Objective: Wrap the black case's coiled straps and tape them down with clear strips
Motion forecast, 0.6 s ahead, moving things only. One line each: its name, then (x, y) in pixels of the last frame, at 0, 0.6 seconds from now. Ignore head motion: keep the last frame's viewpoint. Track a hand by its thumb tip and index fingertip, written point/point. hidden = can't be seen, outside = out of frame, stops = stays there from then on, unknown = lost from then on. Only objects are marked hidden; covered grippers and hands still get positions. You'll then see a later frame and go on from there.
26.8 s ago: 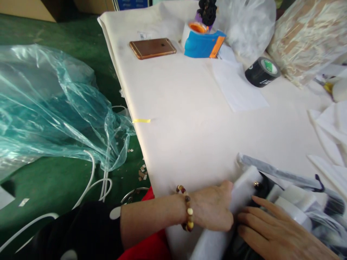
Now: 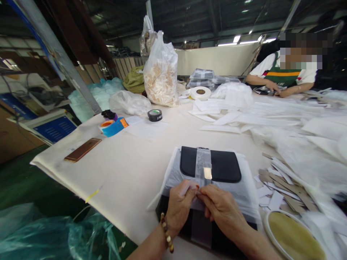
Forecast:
left hand: (195, 186)/(196, 194) (203, 191)/(199, 203)
right hand: (201, 193)/(203, 206) (196, 194)/(200, 199)

